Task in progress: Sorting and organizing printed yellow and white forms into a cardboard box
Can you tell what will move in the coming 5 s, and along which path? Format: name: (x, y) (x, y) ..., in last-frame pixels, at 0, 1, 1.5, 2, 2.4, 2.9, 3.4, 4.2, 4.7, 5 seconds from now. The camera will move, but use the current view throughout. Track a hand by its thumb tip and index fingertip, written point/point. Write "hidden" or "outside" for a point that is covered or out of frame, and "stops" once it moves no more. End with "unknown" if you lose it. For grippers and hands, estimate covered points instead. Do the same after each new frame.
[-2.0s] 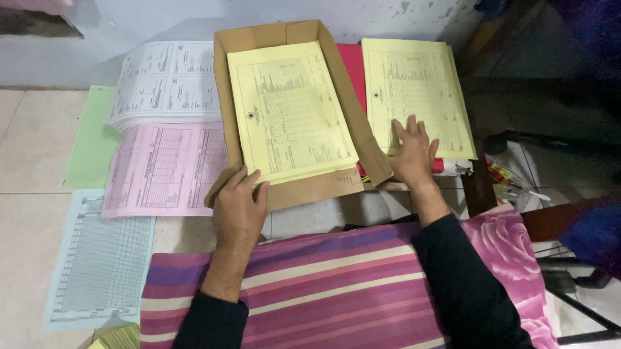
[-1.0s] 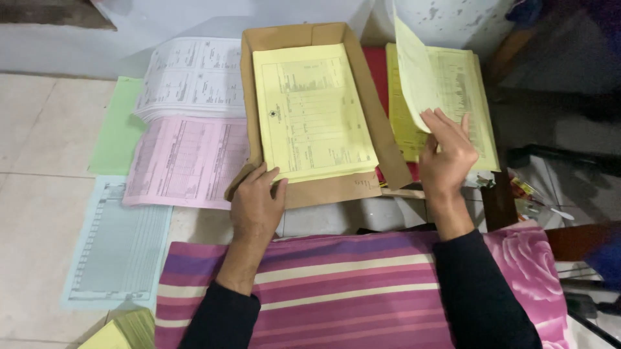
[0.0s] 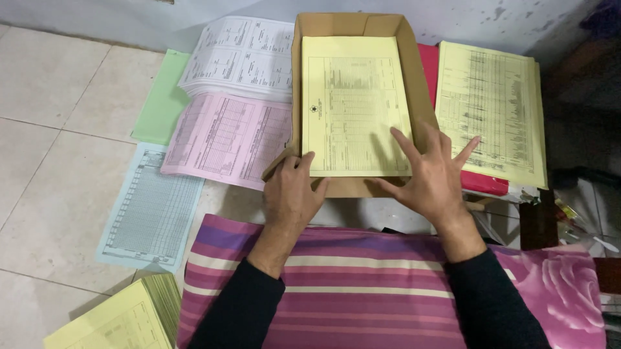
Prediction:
left hand: (328, 182)/(311, 155) (314, 172)/(316, 161) (314, 168)/(314, 162) (313, 171)/(314, 163) (314, 169)/(311, 160) (311, 173)/(310, 160) (347, 194)/(347, 164) (342, 197)/(346, 160) (348, 197)/(345, 164) (347, 201)/(346, 164)
right hand: (378, 182)/(393, 131) (387, 118)/(394, 97) (379, 78)/(397, 85) (395, 153)/(407, 126) (391, 176)/(400, 153) (399, 169)/(401, 157) (372, 164)/(373, 152) (322, 66)/(326, 57) (337, 88)/(331, 71) (358, 169)/(356, 154)

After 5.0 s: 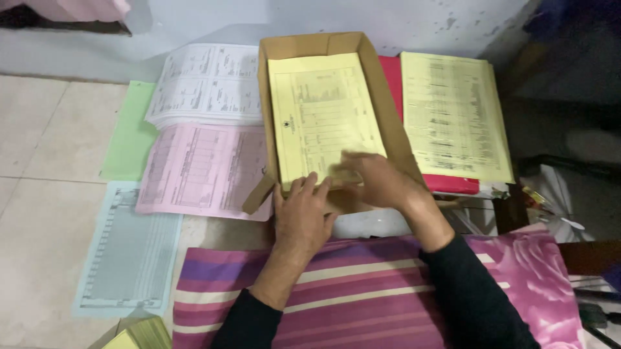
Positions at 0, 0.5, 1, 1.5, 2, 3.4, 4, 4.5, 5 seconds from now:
yellow form with dense smudged table: (451, 115) (451, 115) (451, 115) (447, 101) (444, 152) (331, 141) (325, 118) stops
left hand: (335, 217)/(329, 181) (342, 215)/(332, 179) (341, 217)/(332, 179) (343, 216)/(334, 179) (379, 229)/(343, 174) (348, 198)/(309, 151) (301, 195)/(297, 177) (295, 190)/(300, 182) (335, 206)/(329, 177)
right hand: (341, 185)/(337, 169) (424, 160)/(443, 127) (415, 158)/(436, 129) (464, 147)/(461, 138) (430, 159)/(447, 183) (373, 218)/(364, 173) (380, 189)/(393, 158) (377, 183)/(387, 161) (344, 190)/(353, 162)

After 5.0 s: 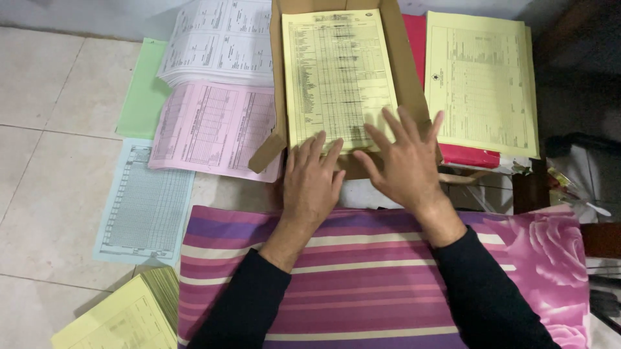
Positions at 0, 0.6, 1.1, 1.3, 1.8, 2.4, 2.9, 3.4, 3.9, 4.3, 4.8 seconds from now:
yellow form with emblem: (479, 83) (479, 83) (479, 83) (479, 83) (479, 83) (479, 83) (479, 83) (472, 76) (475, 64) (361, 63) (356, 81)
left hand: (343, 172)/(340, 141) (339, 183)/(339, 147) (343, 183)/(341, 143) (346, 185)/(340, 143) (350, 186)/(342, 147) (353, 183)/(341, 145) (352, 185)/(343, 145) (351, 187)/(343, 146) (356, 183)/(338, 140) (342, 161)/(305, 113) (311, 159)/(309, 133)
right hand: (354, 154)/(366, 127) (296, 71)/(317, 41) (288, 48)/(322, 18) (292, 54)/(321, 20) (353, 138)/(347, 127) (443, 127)/(474, 106) (436, 132)/(460, 110) (491, 135)/(498, 106) (490, 122)/(479, 95) (366, 126)/(347, 106) (358, 146)/(338, 128)

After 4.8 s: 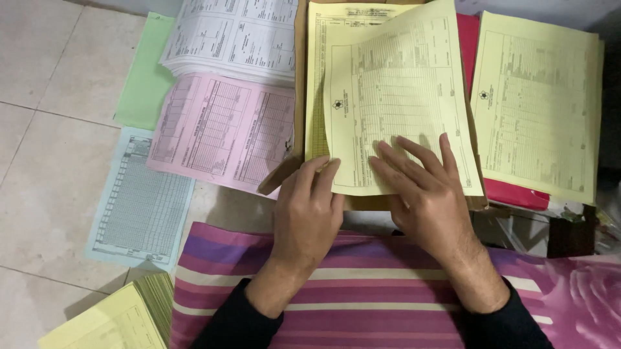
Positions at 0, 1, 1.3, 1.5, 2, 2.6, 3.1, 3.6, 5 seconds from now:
yellow form with emblem: (400, 105) (373, 109) (375, 108) (373, 103) (372, 93) stops
yellow form with emblem: (536, 105) (536, 105) (536, 105) (536, 105) (536, 105) (536, 105) (536, 105) (539, 97) (370, 112)
left hand: (333, 187)/(335, 161) (343, 202)/(319, 163) (343, 202)/(316, 165) (333, 194)/(315, 165) (326, 181)/(317, 163) (321, 185)/(318, 162) (335, 191)/(325, 161) (335, 188)/(325, 158) (351, 201)/(320, 147)
right hand: (391, 179)/(372, 159) (381, 210)/(379, 163) (403, 210)/(421, 136) (402, 204)/(423, 132) (409, 186)/(423, 133) (415, 181)/(432, 134) (478, 158)/(510, 119) (523, 160)/(529, 121) (373, 208)/(369, 159)

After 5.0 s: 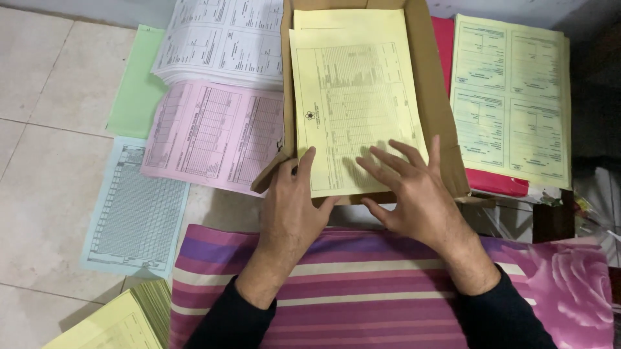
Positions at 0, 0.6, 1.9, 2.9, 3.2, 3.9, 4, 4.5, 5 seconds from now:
yellow form with emblem: (356, 111) (359, 93) (358, 90) (365, 103) stops
shallow brown cardboard box: (358, 96) (358, 96) (358, 96) (358, 96) (365, 97) (366, 111) stops
left hand: (343, 198)/(311, 148) (323, 185)/(308, 160) (317, 174)/(309, 165) (201, 106)/(195, 94) (304, 123)/(299, 96) (334, 198)/(320, 109) (350, 201)/(320, 102) (333, 129)/(298, 94) (352, 163)/(293, 109)
right hand: (364, 204)/(357, 157) (397, 185)/(415, 136) (403, 173)/(415, 131) (511, 87)/(506, 75) (453, 104)/(433, 86) (399, 205)/(420, 97) (389, 206)/(427, 88) (471, 102)/(459, 81) (431, 135)/(452, 88)

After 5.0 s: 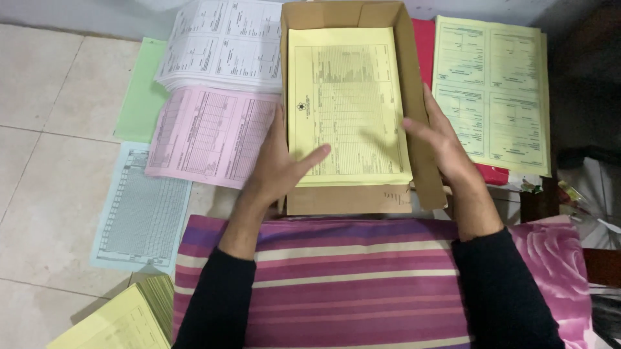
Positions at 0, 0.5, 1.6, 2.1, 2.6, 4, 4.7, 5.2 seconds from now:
yellow four-panel form: (488, 93) (488, 93) (488, 93) (488, 93) (488, 93) (490, 79) (450, 88) (391, 80)
shallow brown cardboard box: (350, 109) (351, 109) (350, 102) (347, 97) (353, 91) (356, 85) stops
left hand: (332, 152)/(279, 105) (318, 188)/(310, 121) (314, 183)/(317, 118) (310, 173)/(315, 112) (316, 169)/(314, 102) (335, 160)/(314, 93) (352, 162)/(320, 90) (356, 126)/(353, 110)
right hand: (405, 125)/(427, 83) (385, 193)/(394, 105) (386, 185)/(381, 135) (381, 182)/(383, 131) (380, 170)/(381, 106) (491, 134)/(494, 108) (451, 93)/(468, 52) (430, 98)/(452, 48)

